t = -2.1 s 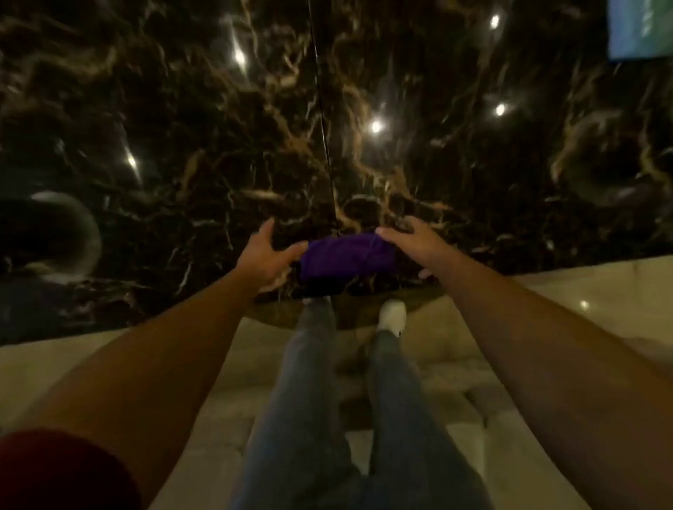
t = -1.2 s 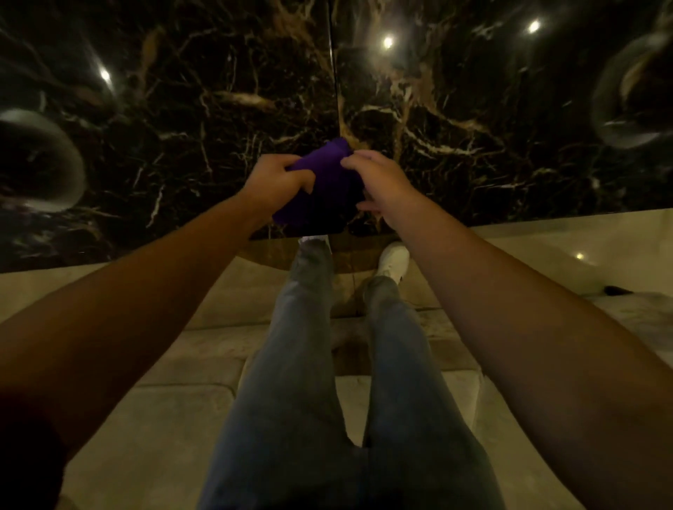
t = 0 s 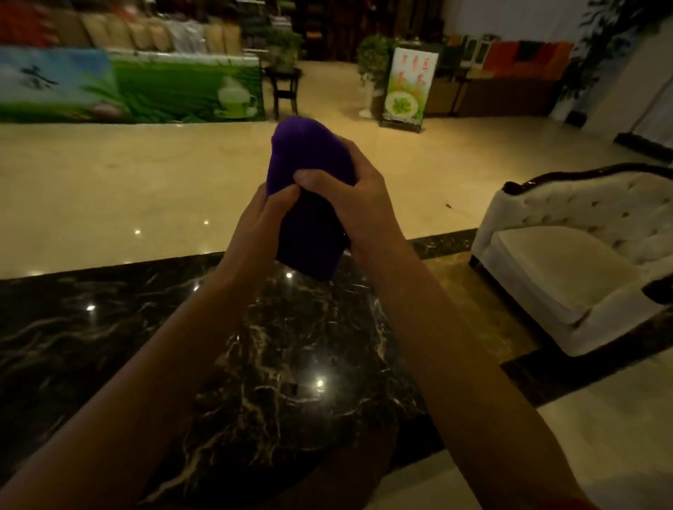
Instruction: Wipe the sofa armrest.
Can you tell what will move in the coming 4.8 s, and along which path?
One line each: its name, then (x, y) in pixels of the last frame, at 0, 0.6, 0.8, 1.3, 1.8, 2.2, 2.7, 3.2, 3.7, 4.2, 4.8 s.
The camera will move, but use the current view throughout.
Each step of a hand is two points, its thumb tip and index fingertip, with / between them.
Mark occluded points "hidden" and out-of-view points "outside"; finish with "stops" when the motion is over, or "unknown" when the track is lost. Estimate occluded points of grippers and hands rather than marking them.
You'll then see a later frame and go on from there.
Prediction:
purple cloth: (311, 202) outside outside outside hidden hidden hidden hidden hidden hidden hidden
left hand: (295, 188)/(305, 174) outside outside unknown
right hand: (298, 178)/(314, 143) outside outside outside unknown

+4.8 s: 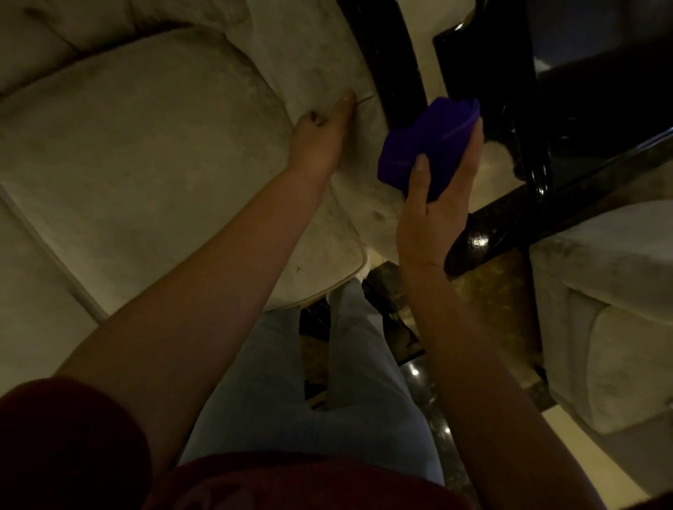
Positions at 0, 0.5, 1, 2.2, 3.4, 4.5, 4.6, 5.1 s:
purple cloth: (429, 147) (467, 258) (411, 152) outside outside hidden hidden hidden
left hand: (350, 93)/(319, 114) (367, 123)/(337, 125) (337, 100)/(305, 96) (251, 22)/outside outside outside outside outside
right hand: (429, 155)/(483, 130) (465, 273)/(496, 242) (405, 158)/(451, 120) outside outside unknown

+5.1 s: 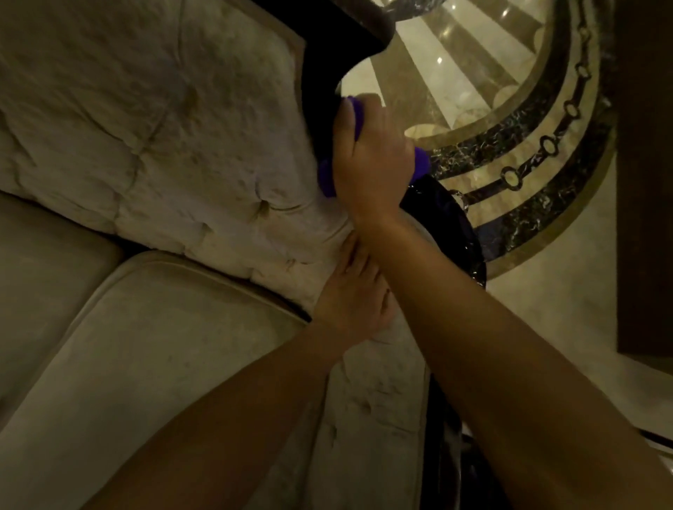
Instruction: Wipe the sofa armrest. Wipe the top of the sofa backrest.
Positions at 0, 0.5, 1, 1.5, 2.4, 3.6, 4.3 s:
purple cloth: (366, 156) (446, 222) (441, 409) outside hidden hidden hidden
left hand: (391, 291)/(385, 255) (384, 290)/(392, 246) (402, 327)/(392, 284) outside/(370, 507) unknown
right hand: (350, 102)/(354, 111) (447, 184)/(459, 185) (433, 398)/(468, 382) outside unknown

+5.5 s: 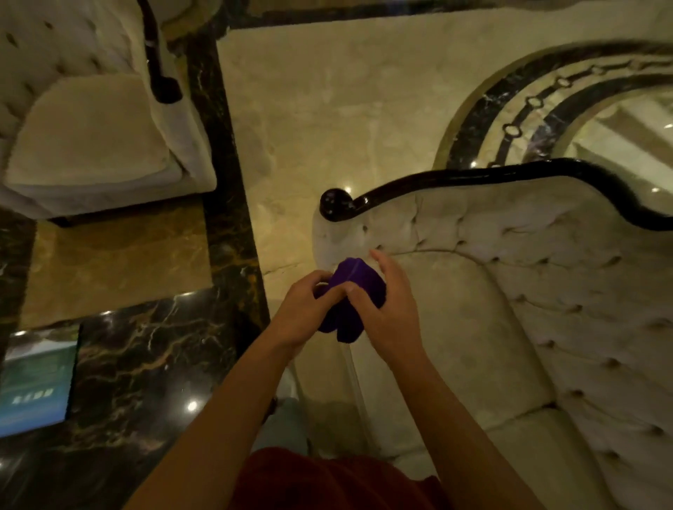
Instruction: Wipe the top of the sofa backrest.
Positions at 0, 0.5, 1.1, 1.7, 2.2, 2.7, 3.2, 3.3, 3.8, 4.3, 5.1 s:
purple cloth: (353, 294) (346, 215) (353, 191) (322, 193) (378, 186) (333, 194) (368, 191) (382, 183) (386, 177) (457, 167) (476, 163)
left hand: (350, 280)/(347, 279) (334, 209)/(342, 211) (319, 189)/(323, 192) (311, 214)/(315, 225) (314, 204)/(317, 208) (309, 203)/(314, 214) (322, 200)/(321, 206) (330, 203)/(322, 201) (359, 189)/(358, 197) (391, 181)/(393, 189) (413, 171)/(408, 179)
right hand: (349, 283)/(369, 251) (335, 209)/(355, 191) (346, 192)/(359, 180) (317, 194)/(330, 189) (377, 184)/(394, 176) (322, 199)/(343, 187) (367, 197)/(378, 188) (380, 188)/(395, 176) (382, 173)/(389, 176) (459, 159)/(464, 159) (480, 160)/(484, 159)

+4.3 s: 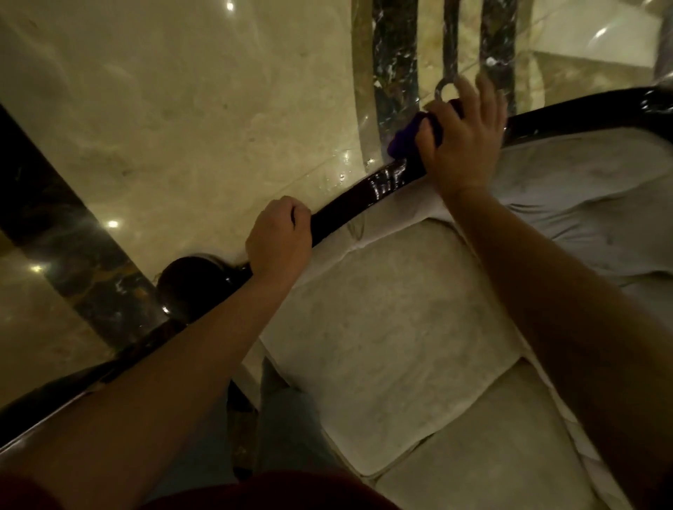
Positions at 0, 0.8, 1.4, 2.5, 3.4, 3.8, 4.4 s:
purple cloth: (423, 134) (461, 117) (392, 145) outside outside outside outside
left hand: (292, 207)/(300, 216) (332, 171)/(325, 186) (341, 169)/(330, 192) (514, 100)/(490, 121) (645, 67)/(593, 94) (631, 79)/(593, 99) (599, 107)/(561, 104)
right hand: (428, 119)/(436, 108) (472, 113)/(477, 100) (397, 143)/(400, 130) outside outside outside outside

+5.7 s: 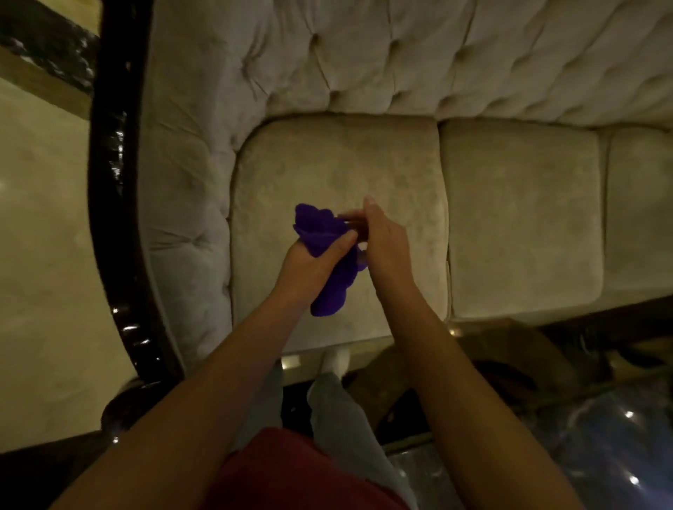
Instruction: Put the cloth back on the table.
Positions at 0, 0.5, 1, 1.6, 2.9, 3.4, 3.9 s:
purple cloth: (328, 256) (487, 334) (551, 464) (598, 485) outside (580, 472) (547, 453)
left hand: (352, 234)/(348, 234) (496, 336)/(494, 335) (585, 458)/(570, 448) (632, 474)/(595, 436) outside (596, 484)/(592, 478) (555, 454)/(554, 452)
right hand: (368, 203)/(340, 219) (492, 347)/(481, 346) (578, 466)/(548, 443) (636, 501)/(622, 485) outside (572, 473)/(560, 481) (541, 458)/(532, 465)

